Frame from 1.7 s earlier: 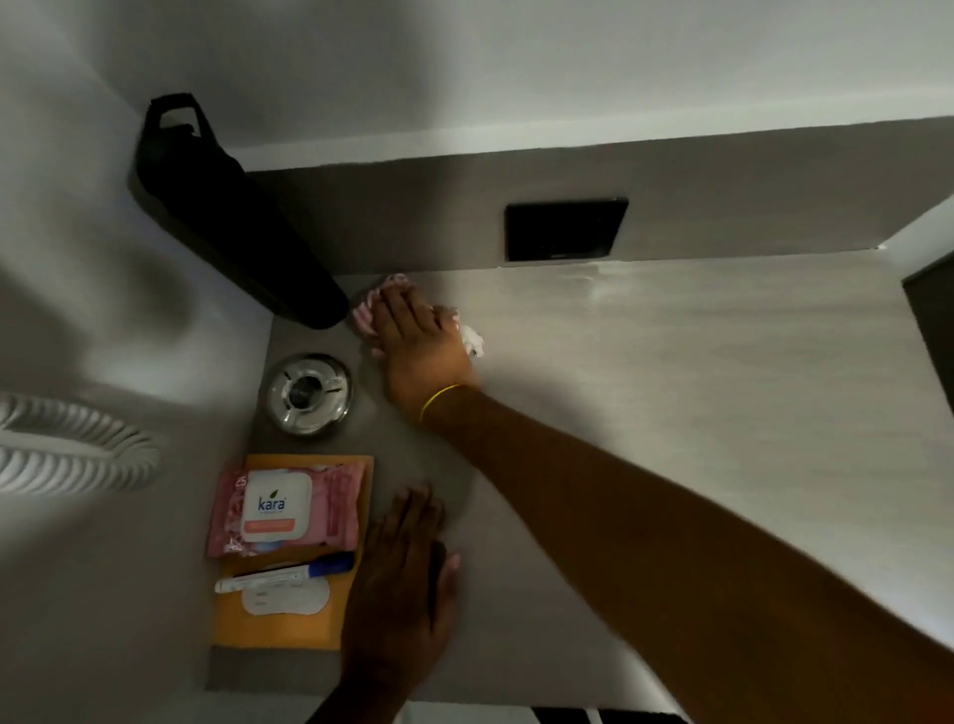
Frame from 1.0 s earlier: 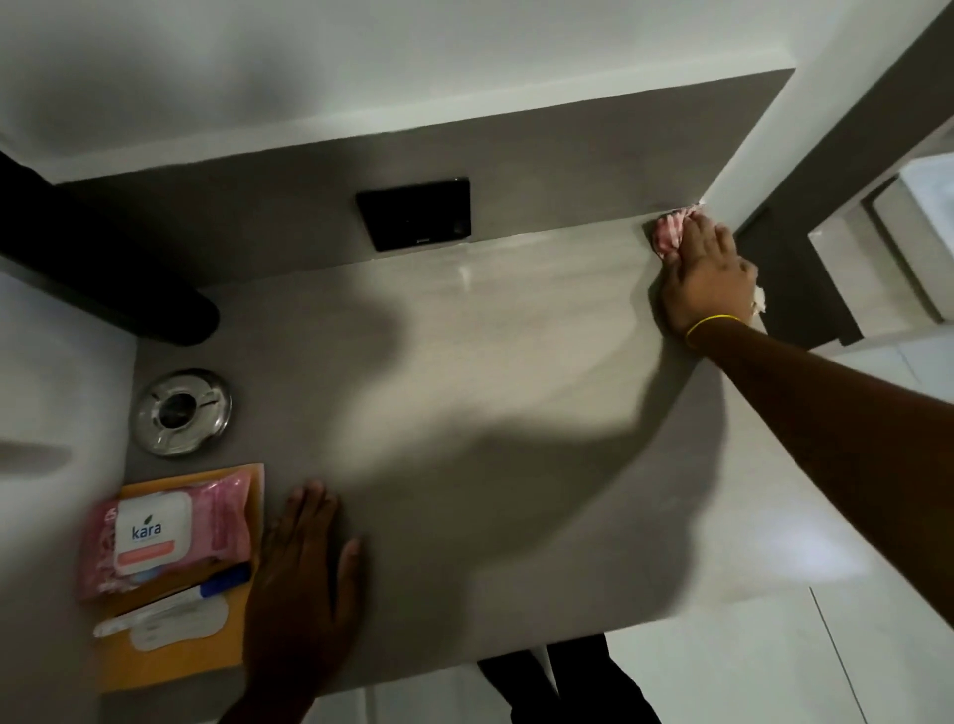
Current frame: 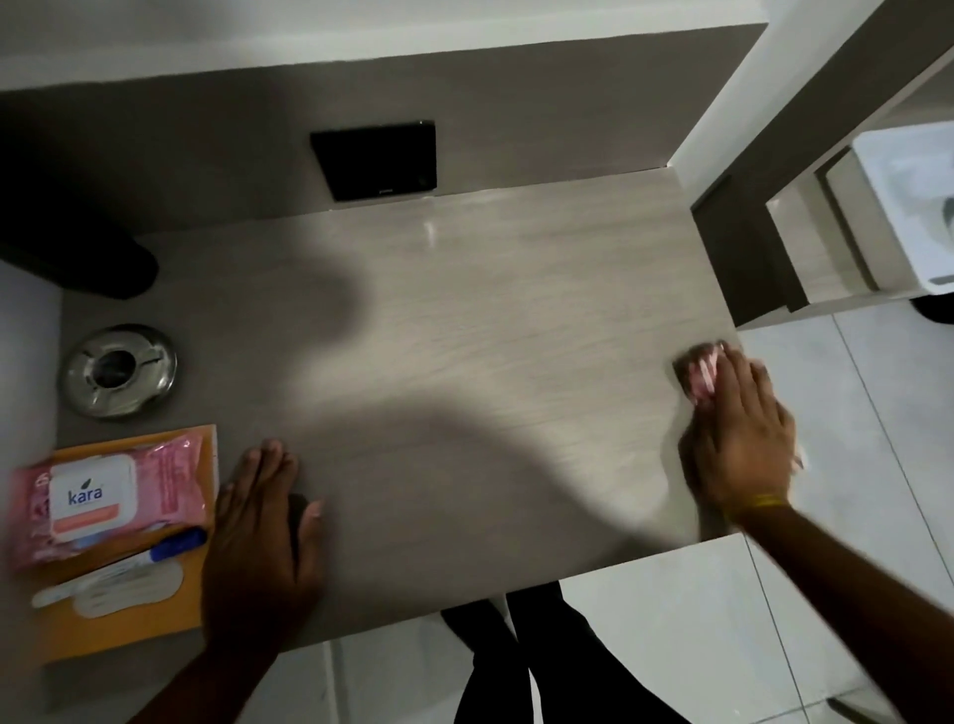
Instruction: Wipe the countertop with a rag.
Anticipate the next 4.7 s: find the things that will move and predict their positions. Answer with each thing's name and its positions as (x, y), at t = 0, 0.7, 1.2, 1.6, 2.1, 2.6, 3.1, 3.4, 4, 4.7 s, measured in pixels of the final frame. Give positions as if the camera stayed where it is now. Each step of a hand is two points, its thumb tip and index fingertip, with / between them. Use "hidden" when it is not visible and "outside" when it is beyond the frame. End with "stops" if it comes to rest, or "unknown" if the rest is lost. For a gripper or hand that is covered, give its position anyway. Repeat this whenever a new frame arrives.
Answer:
red and white striped rag: (721, 391) (643, 402) (390, 570) (504, 537) (582, 447) (348, 443) (218, 251) (239, 319) (383, 569) (585, 237)
left hand: (311, 502)/(284, 457) (307, 508)/(288, 458) (328, 514)/(292, 459) (325, 512)/(291, 459) (319, 508)/(284, 456) (299, 504)/(261, 452) (354, 541)/(300, 483) (355, 547)/(290, 484) (308, 568)/(282, 501) (346, 584)/(310, 519)
right hand: (698, 400)/(714, 360) (638, 427)/(636, 373) (377, 625)/(362, 561) (497, 600)/(474, 523) (565, 482)/(576, 421) (316, 522)/(273, 498) (232, 290)/(191, 243) (260, 350)/(219, 308) (358, 690)/(321, 674) (572, 260)/(577, 216)

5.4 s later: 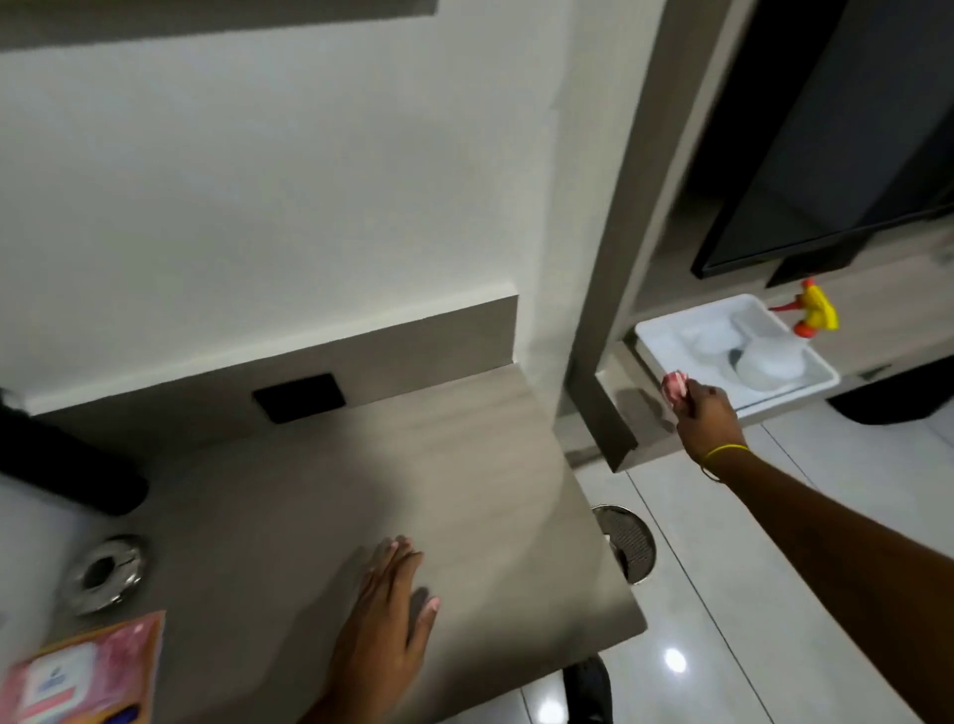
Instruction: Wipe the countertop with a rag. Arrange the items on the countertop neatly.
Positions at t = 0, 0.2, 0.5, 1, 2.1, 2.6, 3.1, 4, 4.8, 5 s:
red and white striped rag: (678, 390) (700, 362) (679, 370) (703, 387) stops
pink pack of wet wipes: (72, 682) (72, 682) (72, 682) (72, 682) (79, 682) (107, 666) (228, 636) (209, 634) stops
white marker with blue cap: outside outside outside outside outside outside outside outside (433, 521) (457, 511)
left hand: (435, 595)/(419, 556) (513, 562)/(491, 523) (564, 516)/(540, 488) (643, 409)/(617, 367) outside (78, 718)/(69, 629) (214, 667)/(211, 600) outside (388, 499)/(415, 482) (424, 489)/(444, 468)
right hand: (689, 416)/(690, 397) (713, 393)/(712, 366) (692, 380)/(699, 365) (651, 368)/(662, 334) outside/(75, 664) outside/(91, 615) (206, 675)/(221, 583) outside/(98, 705) (446, 545)/(452, 528) (468, 540)/(473, 525)

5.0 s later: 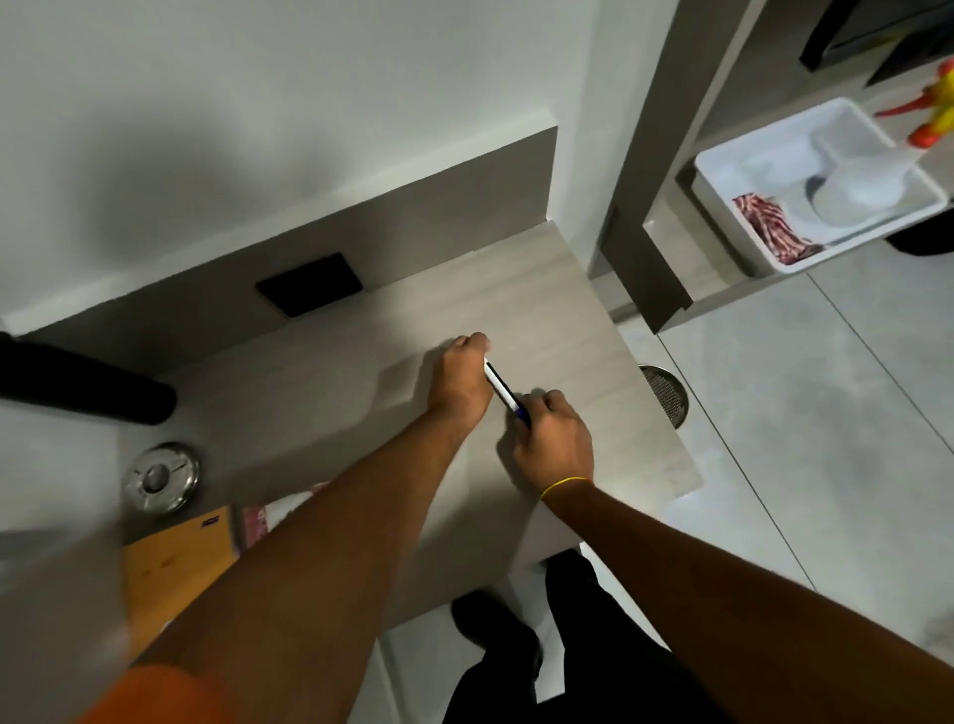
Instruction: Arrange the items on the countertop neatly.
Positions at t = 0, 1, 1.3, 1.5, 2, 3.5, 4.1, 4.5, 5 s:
orange notebook: (179, 575) (179, 575) (198, 593) (205, 588) (196, 581) (449, 468) (451, 486) stops
round steel ashtray: (161, 479) (161, 479) (161, 479) (161, 479) (161, 479) (161, 479) (165, 477) (195, 452) (410, 317)
left hand: (466, 372)/(485, 348) (215, 537)/(191, 526) (121, 702)/(108, 718) (140, 677)/(156, 688) (114, 674)/(145, 669) (387, 534)/(386, 555) (153, 516)/(127, 509) (197, 479)/(175, 463) (398, 346)/(390, 315)
right hand: (521, 419)/(523, 403) (275, 511)/(280, 469) (202, 568)/(195, 518) (210, 569)/(193, 518) (191, 562)/(186, 512) (415, 460)/(427, 398) (167, 505)/(163, 436) (185, 475)/(189, 427) (404, 336)/(421, 299)

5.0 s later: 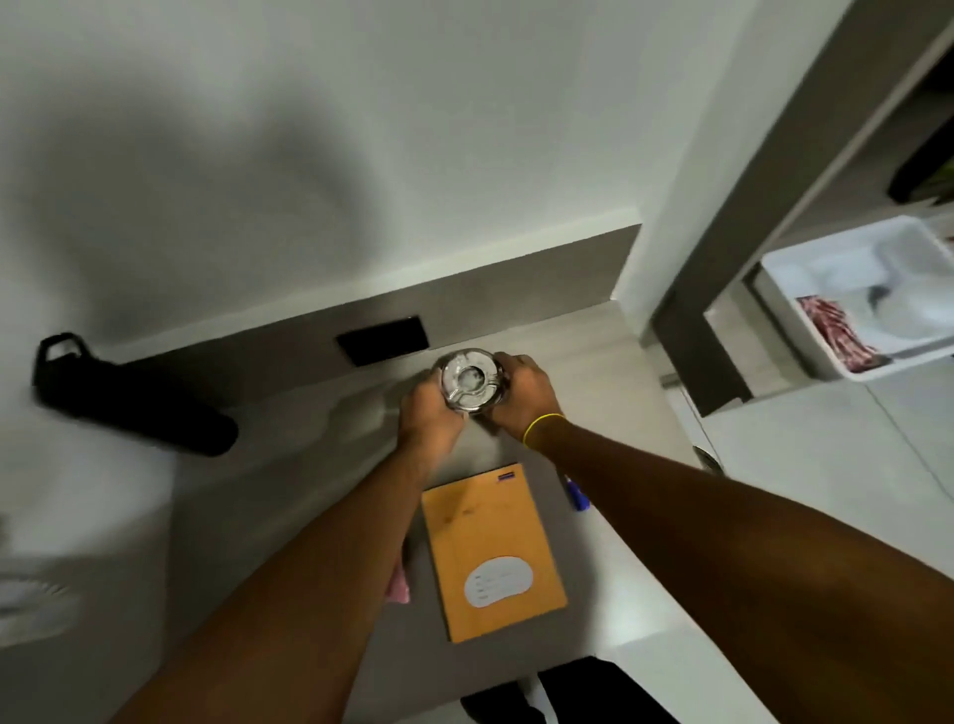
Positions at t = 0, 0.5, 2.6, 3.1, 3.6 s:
round steel ashtray: (471, 381) (567, 375) (577, 377) stops
black water bottle: (131, 403) (131, 403) (175, 407) (286, 431) (294, 438)
left hand: (462, 411)/(456, 379) (552, 404)/(556, 378) unknown
right hand: (473, 405)/(489, 367) (569, 401)/(586, 370) (198, 451)/(208, 389) (302, 480)/(301, 409) (312, 496)/(317, 419)

